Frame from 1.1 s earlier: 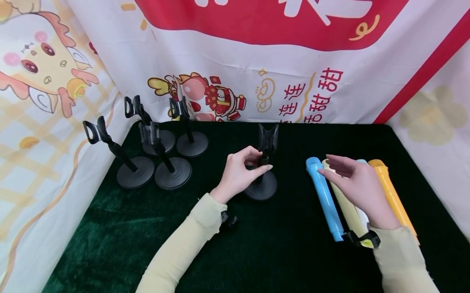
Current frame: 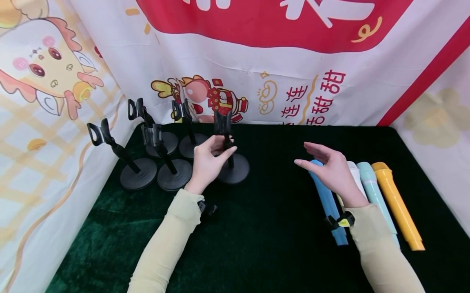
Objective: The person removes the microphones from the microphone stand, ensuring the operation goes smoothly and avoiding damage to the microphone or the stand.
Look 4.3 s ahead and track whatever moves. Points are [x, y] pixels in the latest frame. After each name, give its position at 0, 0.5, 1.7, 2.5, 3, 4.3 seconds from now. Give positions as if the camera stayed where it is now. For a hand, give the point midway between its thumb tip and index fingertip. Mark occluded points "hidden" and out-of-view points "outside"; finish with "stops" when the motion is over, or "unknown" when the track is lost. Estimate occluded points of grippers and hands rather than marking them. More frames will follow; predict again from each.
black microphone stand with round base: [229, 151] [212, 149] stops
left hand: [230, 143] [213, 139] [212, 140] [211, 142] [209, 143] [210, 153]
right hand: [297, 151] [294, 148] [205, 125] [203, 129] [205, 133] [243, 126]

